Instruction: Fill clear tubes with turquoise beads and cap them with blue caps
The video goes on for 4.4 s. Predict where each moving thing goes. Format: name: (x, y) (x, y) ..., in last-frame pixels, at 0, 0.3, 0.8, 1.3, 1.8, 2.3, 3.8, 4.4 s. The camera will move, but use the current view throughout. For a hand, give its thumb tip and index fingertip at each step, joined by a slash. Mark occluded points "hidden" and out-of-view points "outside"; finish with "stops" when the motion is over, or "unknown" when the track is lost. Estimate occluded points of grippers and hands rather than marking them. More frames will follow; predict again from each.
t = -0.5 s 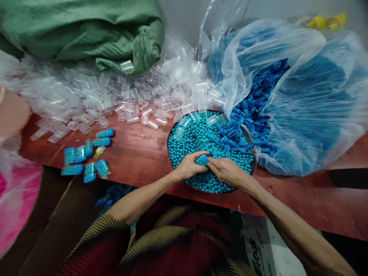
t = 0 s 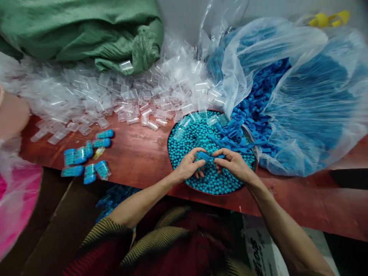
clear tube of turquoise beads: (201, 159) (199, 161) (201, 162) (202, 160) (205, 163) (204, 164) (195, 165) (139, 150)
blue cap: (203, 156) (200, 157) (202, 158) (203, 157) (205, 157) (204, 158) (195, 160) (142, 144)
left hand: (208, 161)/(206, 152) (207, 161)/(204, 156) (208, 160)/(206, 155) (206, 161)/(207, 152) (207, 163)/(208, 149) (206, 163)/(206, 152) (197, 165)/(196, 159) (185, 155)/(185, 149)
right hand: (213, 160)/(210, 157) (210, 155)/(208, 152) (209, 155)/(207, 157) (206, 157)/(207, 150) (196, 173)/(206, 149) (196, 175)/(204, 153) (190, 179)/(199, 153) (218, 145)/(216, 137)

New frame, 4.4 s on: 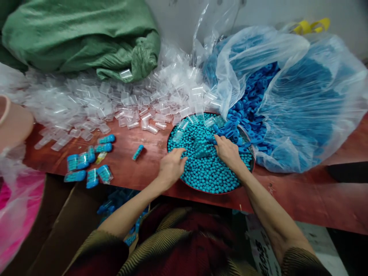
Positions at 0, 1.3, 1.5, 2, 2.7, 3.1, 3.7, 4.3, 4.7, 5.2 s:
clear tube of turquoise beads: (201, 153) (202, 153) (203, 155) (204, 157) (203, 160) (203, 157) (207, 165) (168, 154) (133, 166) (133, 166)
blue cap: (216, 140) (209, 148) (208, 152) (207, 154) (204, 156) (206, 151) (208, 158) (170, 151) (140, 163) (140, 163)
left hand: (184, 157)/(184, 150) (205, 157)/(204, 153) (207, 159)/(205, 153) (209, 160)/(208, 148) (208, 160)/(206, 154) (207, 161)/(206, 146) (210, 162)/(210, 154) (173, 156)/(174, 148) (195, 151)/(196, 146) (204, 151)/(203, 143)
right hand: (215, 146)/(213, 138) (211, 152)/(208, 145) (211, 155)/(205, 148) (212, 158)/(205, 152) (213, 164)/(206, 158) (210, 159)/(208, 146) (197, 171)/(207, 151) (201, 170)/(200, 155) (240, 154)/(230, 150) (233, 154)/(227, 153)

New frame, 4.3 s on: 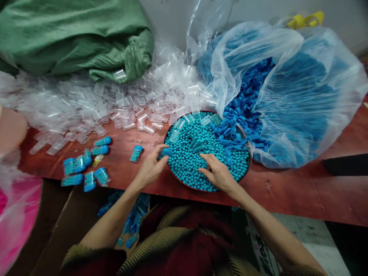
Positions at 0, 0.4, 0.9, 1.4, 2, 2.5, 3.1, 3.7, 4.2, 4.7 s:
clear tube of turquoise beads: (164, 155) (130, 168) stops
clear tube of turquoise beads: hidden (196, 145) (200, 145) (200, 149) (201, 154) (201, 155) (202, 160) (201, 160) (204, 160) (193, 163)
blue cap: (167, 152) (136, 164) stops
blue cap: hidden hidden (227, 154) (219, 151) (205, 150) (205, 150) (206, 158) (203, 157) (204, 154) (193, 157)
left hand: (169, 157)/(170, 148) (192, 151)/(193, 146) (202, 150)/(200, 142) (201, 152)/(201, 148) (204, 157)/(205, 147) (207, 158)/(205, 143) (207, 162)/(208, 152) (206, 162)/(205, 153) (206, 161)/(207, 150) (194, 161)/(196, 154)
right hand: (198, 170)/(197, 155) (237, 152)/(227, 148) (230, 153)/(224, 151) (219, 154)/(219, 146) (211, 151)/(206, 148) (210, 152)/(208, 154) (210, 161)/(206, 163) (213, 159)/(210, 147) (195, 171)/(204, 147) (187, 175)/(195, 153)

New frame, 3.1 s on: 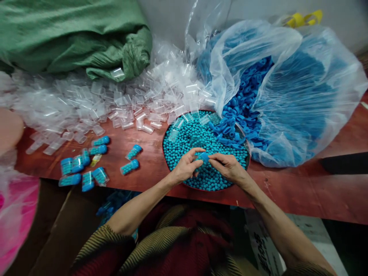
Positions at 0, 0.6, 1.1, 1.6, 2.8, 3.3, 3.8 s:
clear tube of turquoise beads: (201, 159) (199, 159) (202, 159) (192, 162) (141, 158) stops
blue cap: (204, 157) (201, 156) (203, 153) (193, 156) (143, 151) stops
left hand: (205, 161)/(206, 151) (204, 161)/(203, 152) (205, 160)/(206, 148) (192, 160)/(194, 153) (200, 149)/(200, 144) (202, 151)/(202, 145) (201, 152)/(203, 142)
right hand: (208, 160)/(204, 162) (212, 158)/(209, 146) (193, 170)/(202, 146) (186, 174)/(193, 152) (210, 150)/(204, 144) (208, 146)/(203, 140) (207, 151)/(200, 146)

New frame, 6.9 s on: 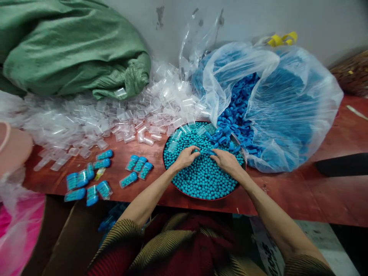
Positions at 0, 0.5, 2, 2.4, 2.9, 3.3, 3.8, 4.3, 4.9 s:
clear tube of turquoise beads: (197, 152) (194, 158) (198, 163) (199, 167) (137, 164) hidden hidden hidden hidden
clear tube of turquoise beads: hidden hidden hidden hidden hidden (188, 148) (193, 152) (195, 155) (196, 159)
blue cap: (210, 153) (199, 153) (199, 157) (200, 160) hidden hidden hidden hidden hidden
blue cap: hidden hidden hidden hidden hidden hidden (214, 135) (200, 150) (198, 156)
left hand: (199, 153)/(200, 151) (198, 156)/(198, 153) (201, 161)/(201, 150) (202, 161)/(202, 157) (150, 163)/(150, 157) (187, 153)/(188, 144) (197, 155)/(198, 153) (199, 156)/(199, 152) (200, 161)/(200, 151)
right hand: (212, 156)/(211, 152) (206, 157)/(200, 149) (194, 173)/(198, 151) (192, 173)/(200, 154) (199, 165)/(197, 157) (193, 151)/(191, 147) (212, 141)/(208, 139) (203, 152)/(199, 147) (204, 160)/(197, 158)

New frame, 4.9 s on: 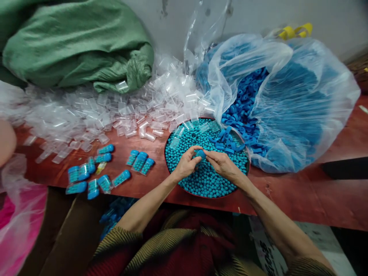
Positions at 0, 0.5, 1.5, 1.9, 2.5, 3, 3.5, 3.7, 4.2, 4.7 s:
clear tube of turquoise beads: (198, 156) (199, 160) (202, 163) (203, 160) (201, 165) (199, 161) (204, 166) (204, 168) (196, 164) hidden
blue cap: (201, 153) (201, 157) (204, 156) (204, 153) (201, 158) (200, 157) (205, 161) (204, 162) (196, 159) hidden
left hand: (202, 158)/(203, 149) (202, 161)/(202, 153) (205, 159)/(205, 152) (206, 159)/(204, 148) (205, 162)/(202, 154) (206, 164)/(202, 150) (210, 169)/(207, 157) (208, 167)/(206, 160) (200, 163)/(198, 155) (153, 152)/(152, 144)
right hand: (207, 157)/(199, 155) (209, 161)/(203, 151) (193, 169)/(202, 149) (195, 171)/(205, 147) (196, 174)/(200, 153) (198, 176)/(202, 150) (199, 177)/(204, 157) (196, 177)/(203, 158) (197, 176)/(202, 150) (200, 168)/(195, 161)

